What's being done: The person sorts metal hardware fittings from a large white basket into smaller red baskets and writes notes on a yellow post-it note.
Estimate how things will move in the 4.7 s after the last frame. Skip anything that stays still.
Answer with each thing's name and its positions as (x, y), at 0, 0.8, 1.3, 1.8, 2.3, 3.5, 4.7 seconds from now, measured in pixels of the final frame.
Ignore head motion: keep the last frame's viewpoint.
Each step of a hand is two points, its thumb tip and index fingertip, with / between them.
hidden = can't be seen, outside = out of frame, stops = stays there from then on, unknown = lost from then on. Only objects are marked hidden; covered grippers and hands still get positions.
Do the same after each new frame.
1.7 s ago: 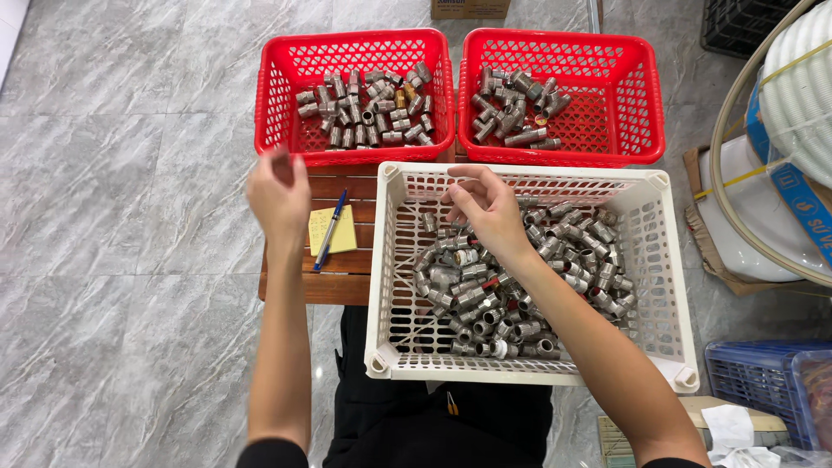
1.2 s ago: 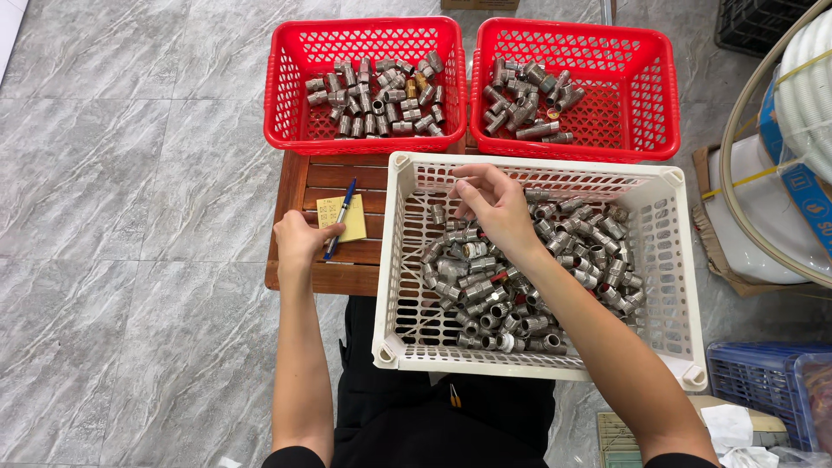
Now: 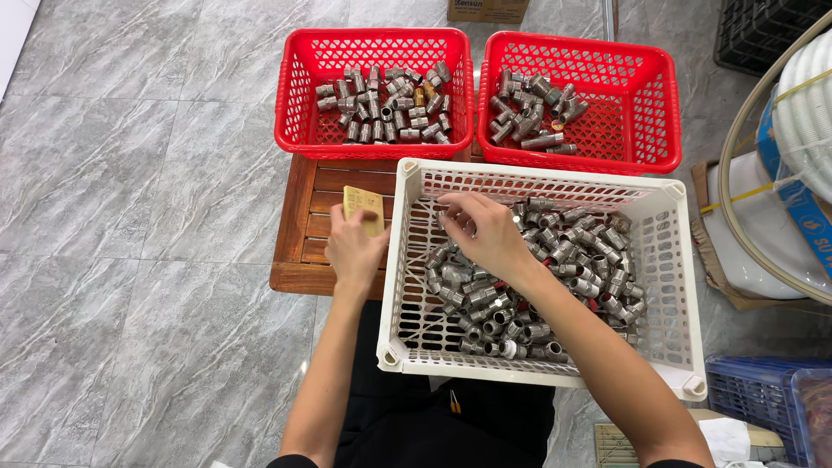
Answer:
yellow sticky note pad: (364, 209) (360, 208) (330, 184) (425, 177) (445, 191) (459, 206) (452, 211)
blue and white pen: hidden (384, 234) (364, 210) (467, 213) (514, 224) (500, 252) (443, 205)
left hand: (392, 228)/(374, 222) (389, 242)/(374, 230) (370, 216)/(351, 188) (436, 206)/(442, 179) (434, 220)/(421, 173) (445, 241)/(431, 173) (447, 221)/(447, 192)
right hand: (445, 218)/(439, 200) (447, 218)/(441, 201) (441, 213)/(430, 199) (468, 207)/(460, 199) (466, 208)/(461, 197) (454, 226)/(460, 231) (467, 196)/(461, 163)

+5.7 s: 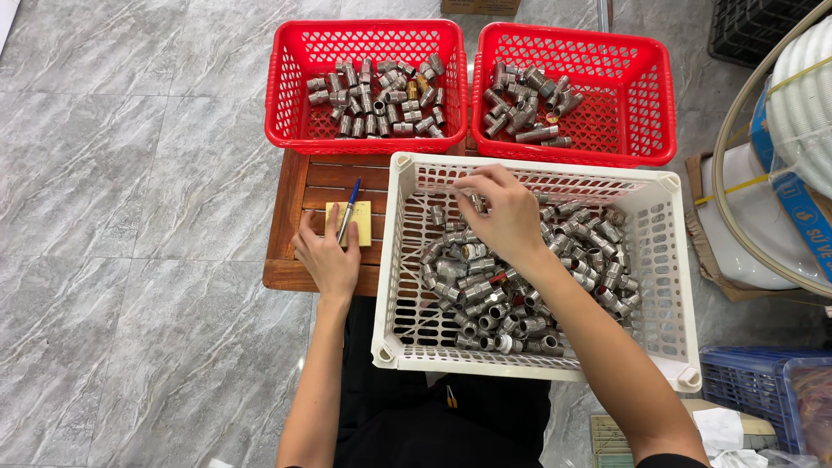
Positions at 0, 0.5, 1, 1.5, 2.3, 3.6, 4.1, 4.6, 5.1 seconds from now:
yellow sticky note pad: (348, 224) (349, 227) (349, 227) (349, 227) (349, 227) (349, 227) (349, 227) (351, 225) (322, 209)
blue and white pen: (347, 214) (346, 222) (346, 222) (346, 222) (346, 222) (346, 222) (346, 222) (338, 215) (309, 190)
short straight metal fitting: (438, 216) (438, 220) (462, 178) (460, 187) (451, 190) (321, 108) (319, 129) stops
left hand: (351, 222)/(338, 207) (408, 223)/(415, 213) (460, 189)/(455, 168) (445, 190)/(454, 172) (456, 200)/(448, 176) (317, 111)/(315, 112) (338, 213)/(310, 215) (348, 237)/(324, 231) (322, 205)/(315, 212)
right hand: (458, 196)/(454, 186) (435, 231)/(442, 211) (457, 188)/(465, 160) (455, 193)/(463, 173) (448, 199)/(453, 172) (468, 184)/(465, 164) (470, 182)/(462, 167) (469, 184)/(460, 173) (445, 201)/(436, 193)

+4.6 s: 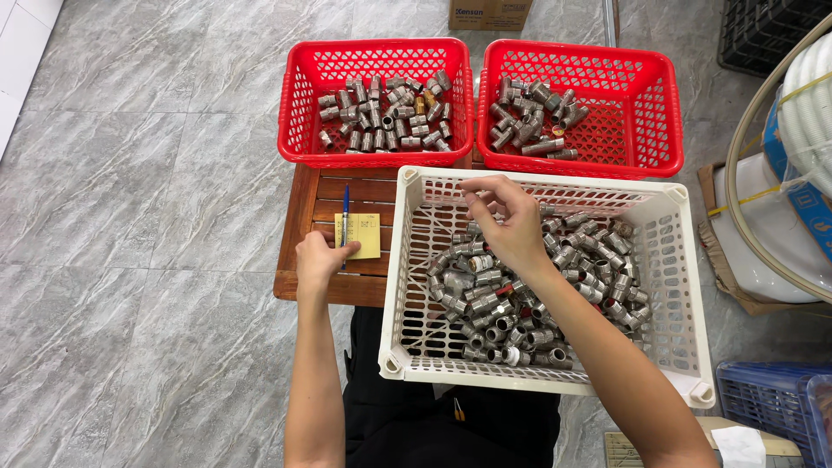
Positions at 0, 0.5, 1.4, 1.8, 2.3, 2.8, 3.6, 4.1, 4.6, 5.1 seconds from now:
yellow sticky note pad: (358, 235) (328, 220) (449, 219) (448, 200) (448, 200) (450, 202) (453, 210) (450, 213) (337, 204) (352, 222)
blue and white pen: (345, 226) (316, 202) (502, 226) (516, 230) (509, 246) (501, 256) (489, 235) (454, 221) (338, 211) (354, 215)
left hand: (355, 247)/(332, 241) (329, 216)/(322, 223) (459, 254)/(450, 208) (463, 233)/(450, 191) (461, 234)/(453, 191) (457, 231)/(453, 188) (459, 242)/(461, 200) (465, 232)/(465, 199) (341, 218)/(330, 200) (357, 223)/(335, 220)
right hand: (472, 195)/(463, 185) (449, 212)/(439, 205) (479, 189)/(489, 191) (457, 211)/(457, 201) (458, 221)/(467, 217) (452, 223)/(462, 227) (478, 198)/(467, 183) (478, 200)/(465, 176) (480, 193)/(472, 175) (443, 251)/(435, 244)

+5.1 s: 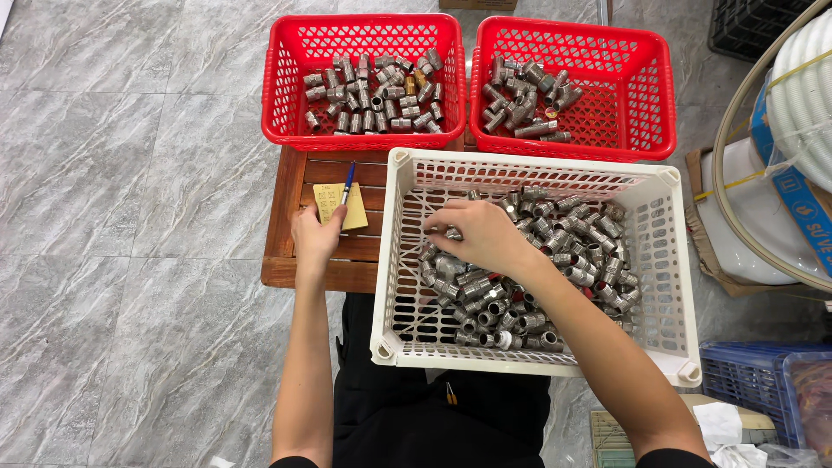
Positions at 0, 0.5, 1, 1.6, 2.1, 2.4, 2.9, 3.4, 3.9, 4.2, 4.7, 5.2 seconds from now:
metal tee fitting: hidden hidden hidden hidden (461, 224) (461, 224) (454, 222) (450, 220) (451, 196) (453, 182) (455, 185) (442, 186)
left hand: (346, 207)/(324, 204) (350, 195)/(342, 180) (486, 301)/(517, 256) (465, 282)/(484, 259) (451, 301)/(457, 280) (427, 314)/(427, 300) (438, 255)/(430, 230) (429, 238)/(428, 228) (432, 213)/(430, 190) (434, 188)/(442, 177) (430, 181)/(454, 204) (418, 179)/(433, 161)
right hand: (435, 235)/(427, 228) (468, 205)/(474, 203) (524, 197)/(550, 212) (516, 200)/(547, 207) (484, 222)/(504, 228) (459, 244)/(469, 228) (468, 221)/(468, 208) (456, 225)/(455, 212) (470, 189)/(470, 173) (473, 174)/(462, 162) (475, 165)/(482, 188) (447, 202)/(455, 173)

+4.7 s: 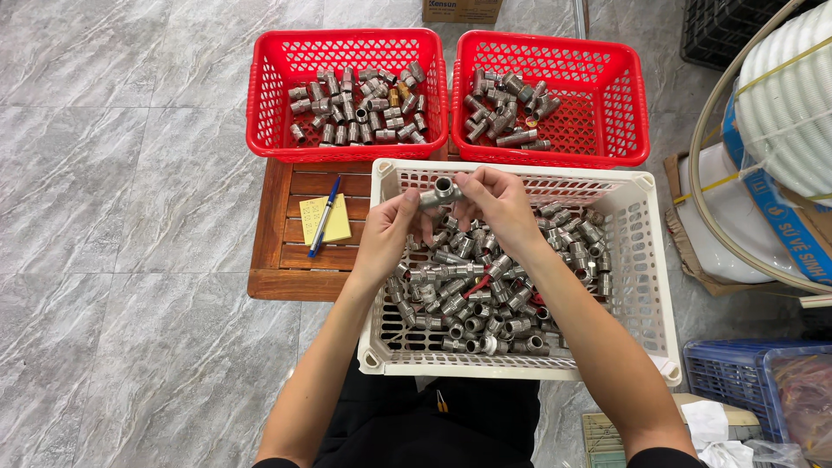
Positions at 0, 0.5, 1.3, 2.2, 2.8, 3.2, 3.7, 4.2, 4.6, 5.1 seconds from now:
yellow sticky note pad: (325, 220) (325, 220) (325, 220) (325, 220) (325, 220) (325, 220) (325, 220) (327, 214) (305, 195) (408, 221)
blue and white pen: (325, 216) (325, 216) (325, 216) (325, 216) (325, 216) (325, 216) (325, 216) (328, 213) (306, 193) (428, 224)
metal tee fitting: (439, 194) (426, 194) (427, 203) (446, 176) (532, 145) stops
left hand: (415, 190)/(440, 212) (403, 188)/(417, 171) (436, 237)/(420, 174) (410, 196)/(451, 218) (406, 206)/(420, 200) (309, 228)/(276, 229) (324, 237)/(299, 229) (330, 231)/(307, 216) (318, 222)/(300, 202) (423, 238)/(411, 205)
right hand: (458, 174)/(465, 196) (432, 211)/(439, 182) (420, 223)/(429, 200) (458, 175)/(462, 161) (564, 136)/(588, 106) (531, 134)/(547, 102) (495, 157)/(499, 133) (469, 173)/(467, 150) (428, 204)/(414, 186) (445, 201)/(427, 185)

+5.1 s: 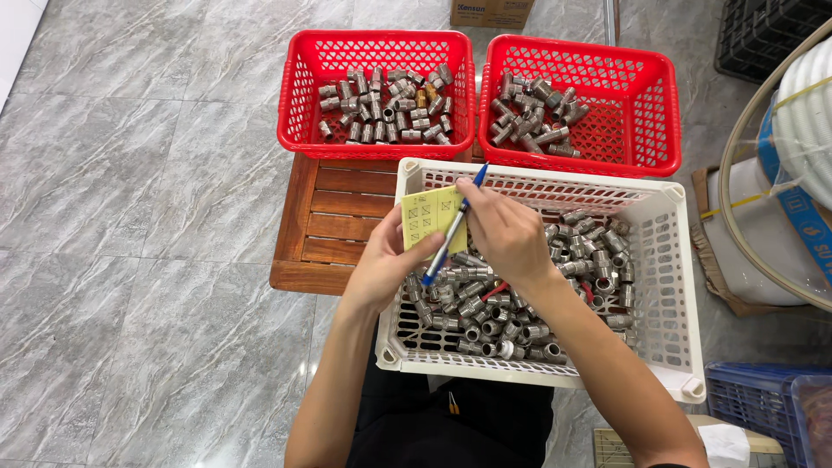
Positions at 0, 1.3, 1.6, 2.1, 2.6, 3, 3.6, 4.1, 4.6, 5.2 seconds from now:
yellow sticky note pad: (434, 221) (428, 222) (427, 223) (427, 222) (436, 229) (432, 229) (327, 218) (351, 218) stops
blue and white pen: (454, 225) (495, 257) (494, 258) (496, 258) (487, 233) (446, 231) (343, 217) (386, 208) stops
left hand: (448, 239)/(437, 206) (444, 223)/(434, 214) (444, 223)/(436, 214) (446, 224)/(436, 215) (451, 221)/(449, 218) (453, 222)/(447, 219) (340, 207)/(325, 206) (360, 211)/(324, 198) (396, 231)/(349, 202) (384, 225)/(353, 206)
right hand: (470, 203)/(454, 186) (457, 216)/(465, 221) (455, 215)/(463, 222) (459, 213)/(465, 220) (471, 193)/(475, 177) (474, 197)/(455, 176) (482, 186)/(480, 163) (473, 213)/(468, 210) (468, 216)/(467, 212) (439, 229)/(437, 214)

